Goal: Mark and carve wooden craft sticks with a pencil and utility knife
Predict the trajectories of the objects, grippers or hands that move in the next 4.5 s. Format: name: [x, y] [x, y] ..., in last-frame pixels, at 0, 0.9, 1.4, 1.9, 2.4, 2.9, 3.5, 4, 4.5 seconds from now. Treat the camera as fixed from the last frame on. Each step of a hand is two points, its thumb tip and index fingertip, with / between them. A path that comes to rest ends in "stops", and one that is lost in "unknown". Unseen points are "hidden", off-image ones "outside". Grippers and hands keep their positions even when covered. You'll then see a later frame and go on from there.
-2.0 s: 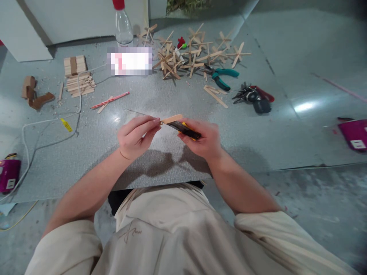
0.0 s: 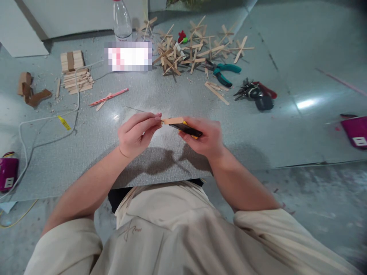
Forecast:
yellow and black utility knife: [186, 129] [199, 136] [213, 151] [201, 150] stops
notched wooden craft stick: [169, 121] [160, 104] [166, 120] [168, 123] stops
left hand: [159, 125]/[161, 122] [160, 118]/[156, 110] [163, 119]/[162, 118] [163, 124]/[166, 122] [163, 124]/[166, 123] [163, 124]/[166, 124] [164, 125]/[167, 124] stops
right hand: [179, 133]/[174, 122] [204, 126]/[190, 114] [190, 143]/[192, 121] [183, 142]/[180, 133] [182, 140]/[178, 134] [183, 140]/[177, 135] stops

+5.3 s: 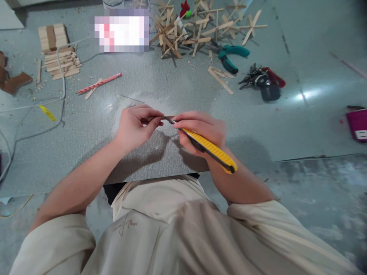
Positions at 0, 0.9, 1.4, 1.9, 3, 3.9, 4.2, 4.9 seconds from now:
yellow and black utility knife: [205, 145] [207, 146] [204, 144] hidden [213, 144] [209, 146] [213, 143] [197, 147]
notched wooden craft stick: [165, 118] [166, 116] [167, 115] [168, 116] [175, 125] [172, 130] [173, 126] [171, 116]
left hand: [161, 119]/[164, 119] [162, 116]/[164, 115] [161, 117]/[163, 115] [154, 126]/[154, 128] [163, 132]/[171, 130] [163, 138]/[167, 138] [160, 130]/[166, 131] [164, 120]/[162, 119]

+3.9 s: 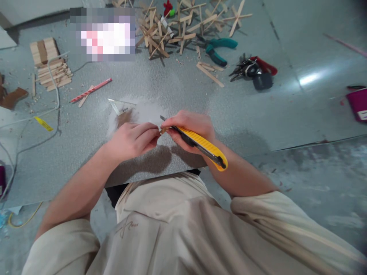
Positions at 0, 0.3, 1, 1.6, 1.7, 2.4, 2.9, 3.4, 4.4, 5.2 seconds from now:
yellow and black utility knife: [197, 143] [201, 140] [186, 145] [218, 136] [220, 137] [237, 128] [187, 137] [189, 130] [205, 135] [187, 139]
notched wooden craft stick: [162, 131] [162, 127] [158, 117] [162, 114] [164, 113] [186, 84] [154, 115] [163, 111] [160, 116] [155, 126]
left hand: [155, 139]/[159, 138] [151, 131]/[156, 132] [153, 122]/[151, 121] [107, 88]/[109, 94] [114, 91]/[115, 95] [171, 81]/[166, 85] [139, 115]/[142, 116] unknown
right hand: [168, 130]/[160, 131] [172, 129]/[165, 126] [168, 126]/[163, 127] [178, 123]/[183, 123] [180, 122]/[184, 120] [205, 103]/[206, 101] [169, 122]/[165, 123] [172, 120]/[169, 122] [175, 123]/[173, 123] [164, 130]/[160, 131]

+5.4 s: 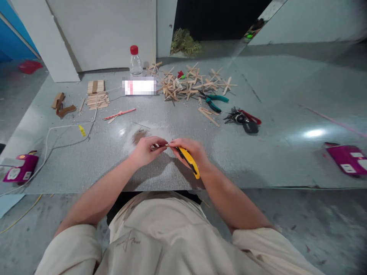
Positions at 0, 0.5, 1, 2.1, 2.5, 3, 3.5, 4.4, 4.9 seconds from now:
yellow and black utility knife: [186, 159] [196, 155] [194, 157] [195, 163] [195, 164] [191, 165] [188, 166] [191, 166] [193, 167]
notched wooden craft stick: [166, 145] [166, 143] [165, 144] [165, 147] [168, 146] [168, 151] stops
left hand: [166, 148]/[167, 147] [165, 149]/[167, 146] [166, 149]/[164, 148] [167, 152]/[164, 148] [166, 149]/[163, 147] [167, 152]/[167, 153] stops
right hand: [171, 149]/[168, 149] [174, 145]/[173, 144] [174, 146]/[173, 146] [177, 147]/[175, 152] [178, 148]/[176, 153] [176, 150]/[172, 152] [174, 150]/[172, 153] stops

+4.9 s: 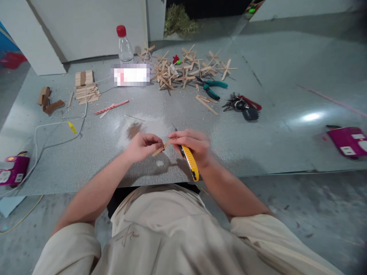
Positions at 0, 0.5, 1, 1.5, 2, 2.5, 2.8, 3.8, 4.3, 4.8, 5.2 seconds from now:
yellow and black utility knife: [189, 160] [187, 160] [185, 160] [190, 153] [183, 158] [180, 157] [180, 159] [170, 149] [166, 149] stops
notched wooden craft stick: [164, 147] [164, 147] [164, 143] [145, 125] [117, 116] [107, 109] [108, 107] [108, 108] hidden hidden hidden
left hand: [163, 146]/[162, 149] [167, 148]/[161, 149] [162, 143]/[159, 145] [142, 129]/[143, 130] [113, 114]/[112, 114] [100, 113]/[100, 114] [105, 113]/[105, 113] [93, 99]/[88, 93] unknown
right hand: [172, 143]/[170, 146] [172, 143]/[169, 145] [169, 145]/[167, 147] [175, 138]/[169, 136] [169, 143]/[165, 145] [167, 144]/[162, 146] [168, 144]/[163, 147] [167, 146]/[164, 145] [166, 147]/[163, 144] [161, 146]/[161, 144] [161, 146]/[160, 143]

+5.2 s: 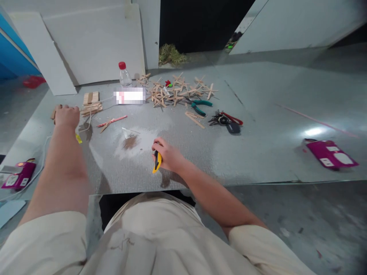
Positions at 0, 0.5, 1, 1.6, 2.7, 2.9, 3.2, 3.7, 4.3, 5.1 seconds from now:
yellow and black utility knife: [157, 160] [159, 160] [167, 145] [172, 130] [170, 132] [170, 132] [170, 132] [169, 131] [169, 130] [162, 122]
wooden craft stick: [107, 126] [107, 126] [107, 126] hidden [110, 124] [110, 126] [111, 127] [131, 122] [139, 120] [139, 120]
plain wooden craft stick: hidden [111, 132] [146, 150] stops
red and white patterned pencil: [112, 121] [112, 121] [112, 121] [112, 121] [93, 130] [93, 132] [93, 132] [115, 120] [131, 117] [165, 130]
left hand: [85, 115]/[79, 111] [111, 127]/[108, 123] [144, 139]/[146, 137] [120, 130]/[120, 124] [116, 127]/[111, 123] [109, 129]/[105, 126] [110, 129]/[106, 126] [129, 123]/[126, 120] [136, 126]/[134, 121] [134, 137]/[135, 131]
right hand: [154, 155]/[153, 153] [156, 155]/[154, 151] [160, 144]/[160, 140] [173, 132]/[167, 124] [176, 130]/[166, 125] [175, 130]/[166, 125] [175, 130]/[165, 125] [174, 129]/[165, 124] [173, 127]/[165, 123] [167, 138]/[161, 134]

